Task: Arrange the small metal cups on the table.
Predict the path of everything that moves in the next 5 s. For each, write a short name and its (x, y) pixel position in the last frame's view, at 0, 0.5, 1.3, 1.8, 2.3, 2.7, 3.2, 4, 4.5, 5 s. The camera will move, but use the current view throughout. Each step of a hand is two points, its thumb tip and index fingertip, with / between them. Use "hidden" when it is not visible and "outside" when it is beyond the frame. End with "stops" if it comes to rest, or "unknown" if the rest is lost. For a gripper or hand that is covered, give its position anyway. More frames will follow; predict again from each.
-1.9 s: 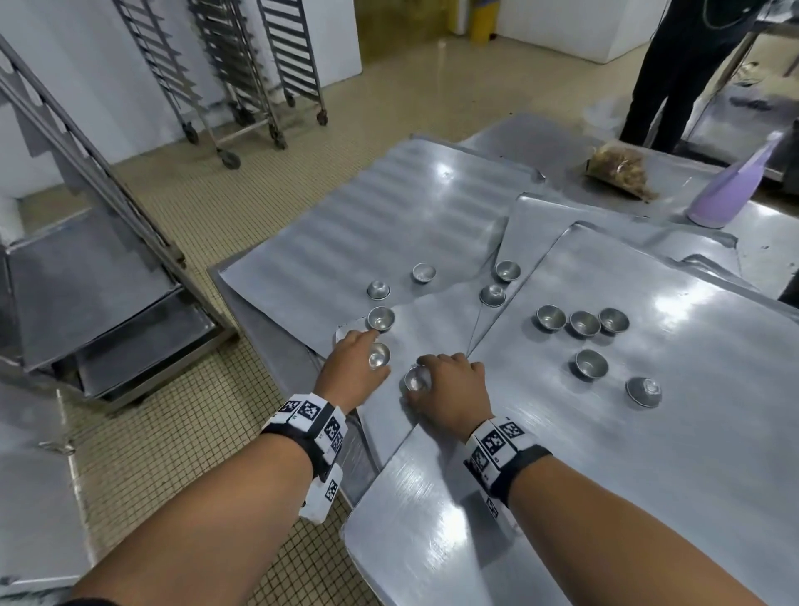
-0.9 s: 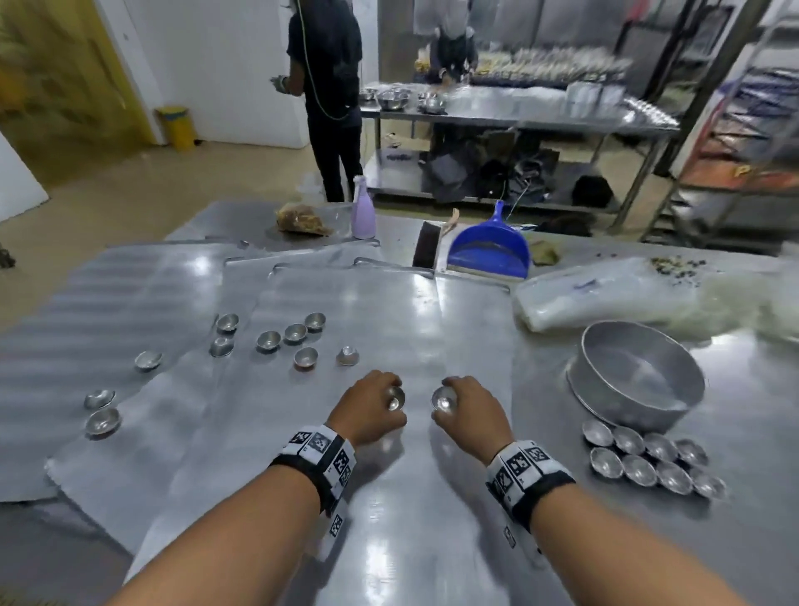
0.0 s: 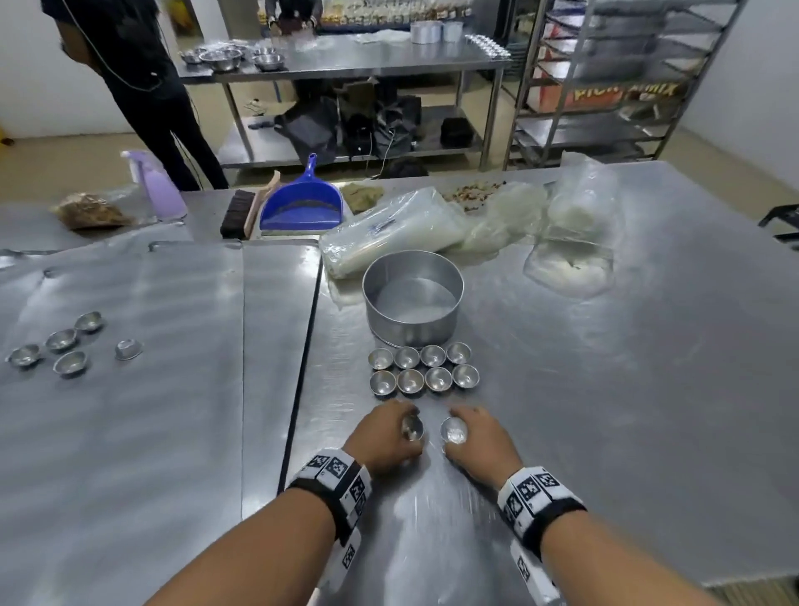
small metal cup: (412, 429) (438, 409) (443, 404) stops
small metal cup: (454, 430) (475, 410) (473, 401) stops
small metal cup: (71, 364) (71, 364) (71, 364) (71, 364) (71, 364) (71, 364) (74, 363) (75, 378) (96, 400) (229, 395)
small metal cup: (127, 350) (127, 350) (127, 350) (127, 350) (127, 350) (127, 350) (127, 350) (120, 360) (153, 385) (271, 393)
left hand: (422, 441)/(418, 409) (447, 421)/(446, 413) (459, 410)/(448, 409) (440, 407)/(428, 392) (242, 392)/(230, 382) (86, 396)/(78, 387) (68, 380)/(66, 361) (75, 386)/(71, 388) (99, 408)/(97, 384) (236, 407)/(237, 383)
right hand: (445, 445)/(448, 411) (473, 423)/(477, 400) (474, 412)/(474, 395) (463, 392)/(467, 376) (276, 366)/(284, 352) (150, 369)/(166, 355) (119, 359)/(132, 335) (109, 373)/(119, 360) (130, 401)/(152, 375) (252, 409)/(266, 382)

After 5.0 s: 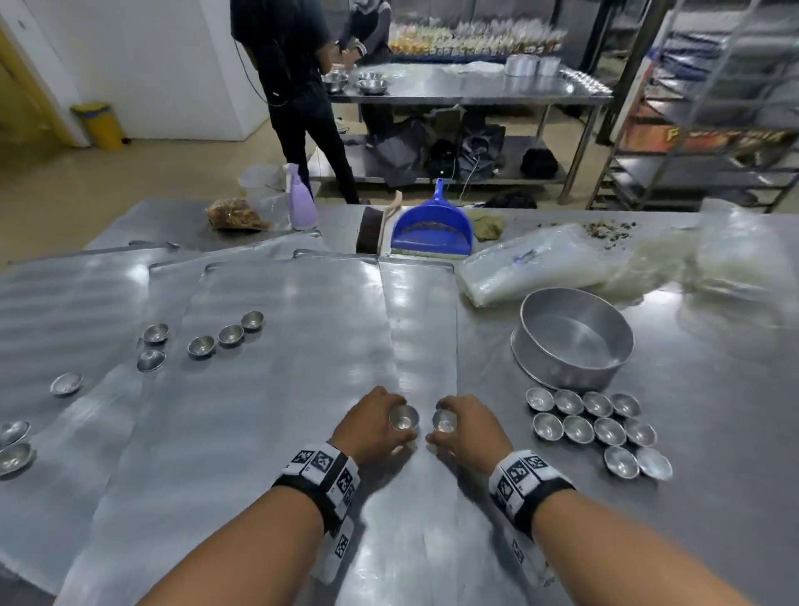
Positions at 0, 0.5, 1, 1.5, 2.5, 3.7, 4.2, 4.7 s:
small metal cup: (403, 417) (538, 479) (551, 472) (560, 461) stops
small metal cup: (444, 421) (569, 489) (586, 477) (589, 465) hidden hidden hidden hidden
small metal cup: (201, 346) (201, 346) (201, 346) (201, 346) (201, 346) (201, 346) (206, 355) (206, 367)
small metal cup: (252, 321) (252, 321) (252, 321) (252, 321) (252, 321) (252, 321) (258, 326) (270, 355)
left hand: (417, 432)/(409, 405) (556, 498)/(540, 470) (571, 487)/(547, 457) (582, 470)/(560, 461) (544, 449)/(523, 416) (198, 364)/(189, 344) (202, 361)/(204, 365) (205, 361)/(195, 353)
right hand: (429, 436)/(437, 408) (562, 509)/(559, 467) (591, 486)/(583, 457) (595, 473)/(588, 455) (562, 431)/(564, 418) (256, 336)/(266, 321) (255, 333)/(257, 334) (259, 362)/(268, 336)

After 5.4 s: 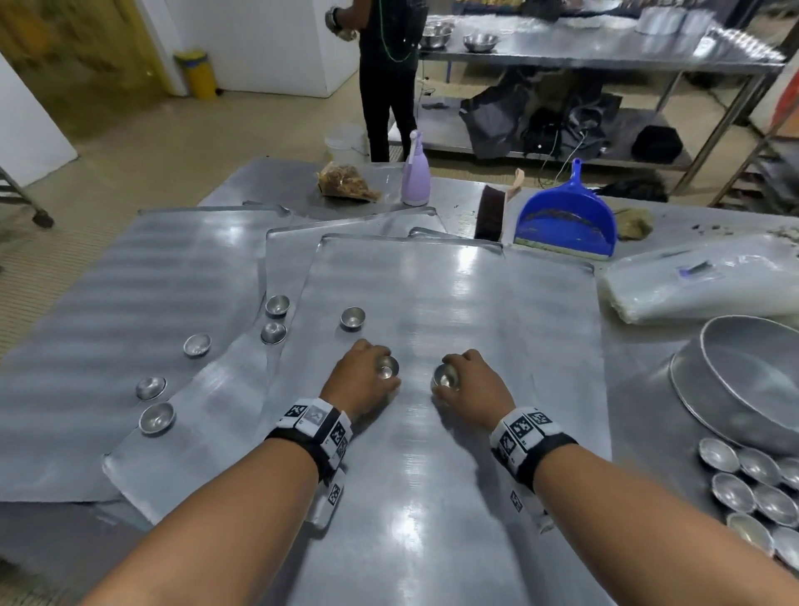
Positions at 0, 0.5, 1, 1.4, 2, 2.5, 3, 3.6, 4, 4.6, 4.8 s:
small metal cup: (387, 367) (629, 472) outside outside outside outside outside stops
small metal cup: (446, 376) (671, 474) outside outside outside outside stops
left hand: (401, 378)/(391, 355) (657, 497)/(636, 474) outside outside outside outside outside outside (775, 527)/(734, 502) (316, 442)/(306, 441) (211, 435)/(202, 434)
right hand: (440, 386)/(444, 373) (664, 490)/(671, 456) outside outside outside outside outside outside outside (417, 407)/(420, 388) (308, 393)/(316, 377)

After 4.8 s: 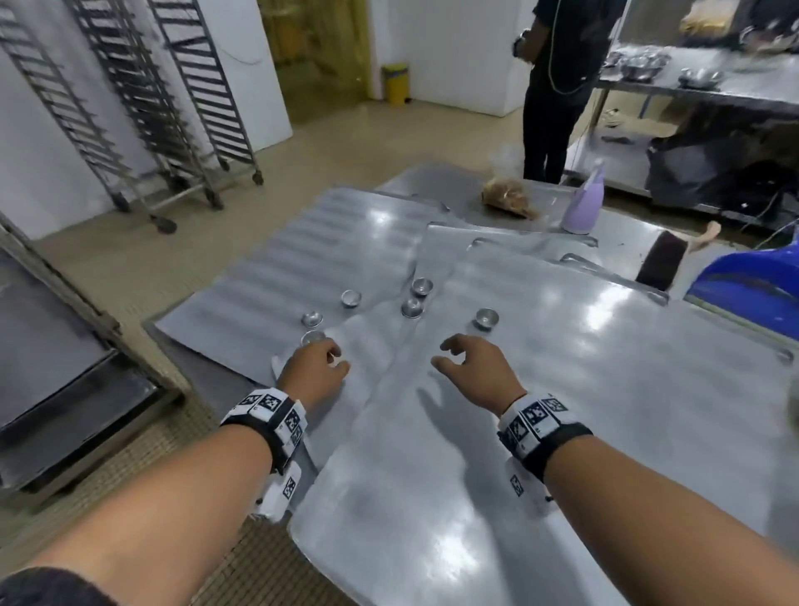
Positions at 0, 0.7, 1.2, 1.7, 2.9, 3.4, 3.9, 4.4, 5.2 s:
small metal cup: (312, 339) (316, 336) (321, 337) (322, 344) outside outside outside outside hidden
small metal cup: (412, 307) (401, 306) (384, 315) (380, 332) outside outside outside outside hidden
left hand: (347, 365)/(341, 361) (324, 344)/(318, 328) (330, 346)/(322, 339) (332, 351)/(325, 335) outside outside outside outside outside/(737, 601)
right hand: (433, 359)/(441, 350) (403, 304)/(408, 303) (384, 324)/(385, 312) (374, 338)/(378, 314) outside outside outside outside outside

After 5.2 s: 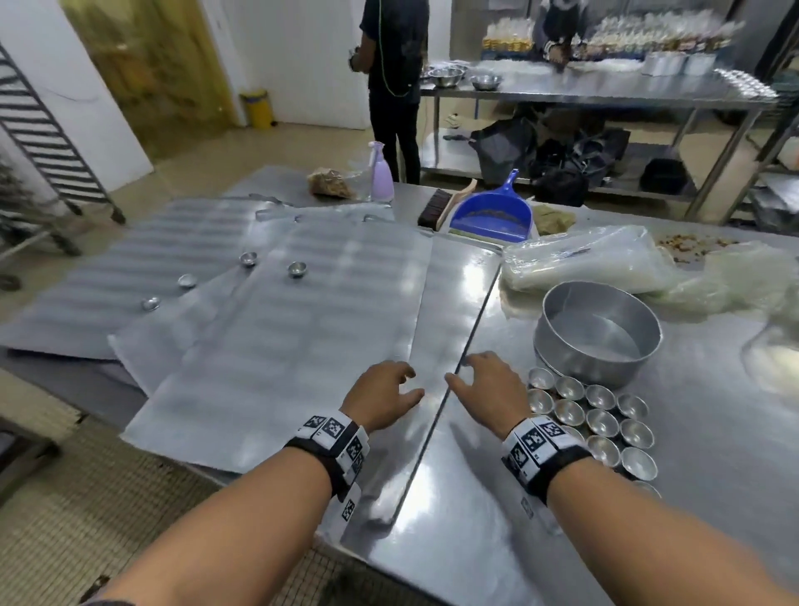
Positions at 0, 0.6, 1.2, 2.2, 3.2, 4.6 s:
small metal cup: (151, 302) (151, 302) (148, 304) (147, 308) (124, 313) (412, 366)
small metal cup: (187, 281) (187, 281) (186, 280) (185, 288) (180, 291) (452, 384)
left hand: (423, 387)/(415, 372) (177, 316)/(175, 314) (133, 304)/(141, 293) (140, 305)/(144, 301) (129, 315)/(115, 309) (423, 384)/(421, 362)
right hand: (448, 372)/(460, 361) (208, 288)/(226, 283) (174, 275)/(187, 269) (170, 287)/(175, 280) (164, 292)/(171, 283) (434, 390)/(452, 369)

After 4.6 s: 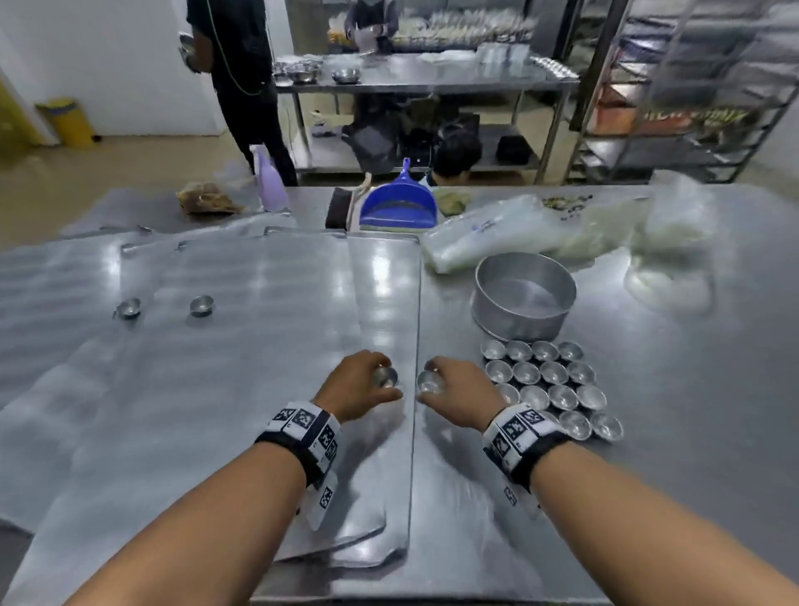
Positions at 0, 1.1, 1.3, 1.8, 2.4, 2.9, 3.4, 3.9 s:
small metal cup: (385, 377) (613, 475) (615, 465) (602, 459) (603, 461) hidden hidden hidden
small metal cup: (429, 382) (631, 469) (630, 463) (629, 461) (629, 460) hidden hidden hidden
left hand: (404, 392)/(393, 370) (625, 494)/(610, 482) (630, 481)/(608, 475) (608, 473)/(600, 462) (600, 468)/(586, 459) (445, 384)/(428, 373) (185, 373)/(178, 369) (110, 327)/(107, 317)
right hand: (417, 394)/(425, 368) (626, 485)/(624, 450) (625, 479)/(620, 449) (628, 472)/(619, 446) (635, 460)/(640, 435) (477, 361)/(479, 350) (251, 335)/(262, 325) (196, 311)/(209, 303)

